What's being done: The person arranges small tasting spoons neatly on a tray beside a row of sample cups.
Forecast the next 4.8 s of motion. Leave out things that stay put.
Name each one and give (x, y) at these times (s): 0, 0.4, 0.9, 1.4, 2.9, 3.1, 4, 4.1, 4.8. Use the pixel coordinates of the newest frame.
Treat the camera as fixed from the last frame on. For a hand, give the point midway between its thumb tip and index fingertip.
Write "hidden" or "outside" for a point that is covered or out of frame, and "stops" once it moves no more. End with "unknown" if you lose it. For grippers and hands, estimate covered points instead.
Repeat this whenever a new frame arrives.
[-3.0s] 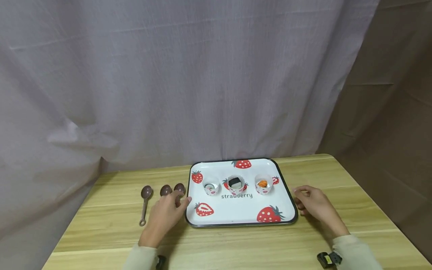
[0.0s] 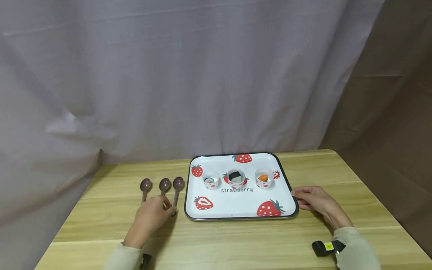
small brown plastic spoon: (177, 193) (179, 192) (178, 192) (177, 192) (179, 179) (180, 177) (193, 171) (196, 170) (209, 167)
left hand: (181, 208) (181, 211) (181, 210) (181, 212) (185, 200) (187, 198) (200, 192) (203, 191) (215, 188)

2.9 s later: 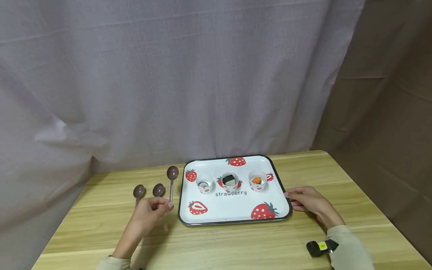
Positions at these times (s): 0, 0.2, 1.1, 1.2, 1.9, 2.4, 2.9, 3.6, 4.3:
small brown plastic spoon: (172, 184) (174, 182) (186, 176) (190, 174) (202, 171) (211, 171) (221, 170) (229, 171) (239, 175)
left hand: (179, 205) (181, 203) (194, 196) (196, 195) (208, 192) (219, 191) (229, 191) (237, 191) (247, 195)

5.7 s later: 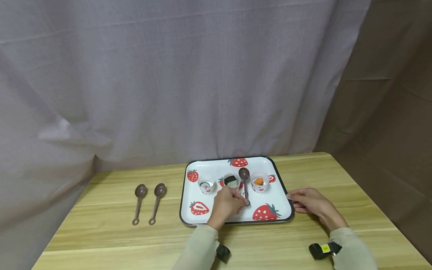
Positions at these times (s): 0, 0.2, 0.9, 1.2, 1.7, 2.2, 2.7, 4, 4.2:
small brown plastic spoon: (246, 184) (245, 186) (246, 186) (246, 184) (246, 181) (260, 174) (273, 179) (272, 185) (272, 185)
left hand: (252, 202) (252, 203) (253, 203) (253, 202) (253, 199) (268, 193) (282, 197) (266, 196) (251, 188)

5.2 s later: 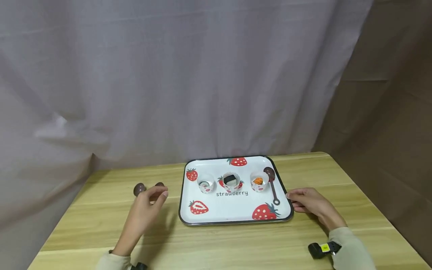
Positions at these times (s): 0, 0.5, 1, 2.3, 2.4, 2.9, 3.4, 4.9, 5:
small brown plastic spoon: (159, 185) (159, 185) (158, 199) (161, 198) (161, 198) (160, 196) (159, 196) (171, 189) (170, 187)
left hand: (175, 190) (161, 209) (160, 217) (159, 216) (159, 216) (160, 213) (163, 214) (173, 207) (173, 206)

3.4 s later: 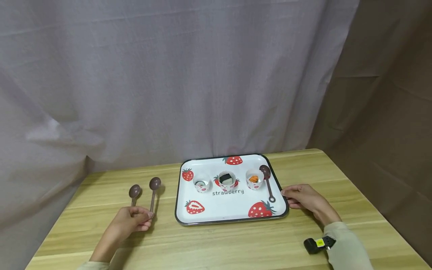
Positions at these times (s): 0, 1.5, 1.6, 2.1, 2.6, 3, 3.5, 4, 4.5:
small brown plastic spoon: (153, 195) (164, 188) (164, 186) (171, 179) (175, 177) (179, 177) (187, 176) (196, 174) (210, 173)
left hand: (159, 215) (169, 207) (169, 206) (177, 199) (183, 197) (188, 197) (195, 196) (203, 194) (216, 193)

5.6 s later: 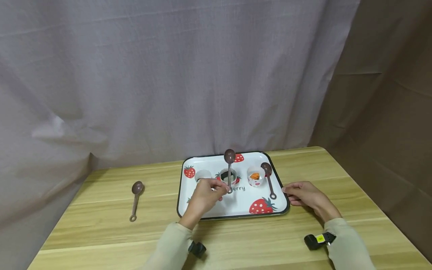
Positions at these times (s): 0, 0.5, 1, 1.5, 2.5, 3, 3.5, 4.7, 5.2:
small brown plastic spoon: (229, 169) (238, 172) (241, 176) (243, 182) stops
left hand: (235, 189) (243, 191) (248, 193) (250, 199) (250, 198) (248, 196) (230, 186) (166, 192) (149, 197)

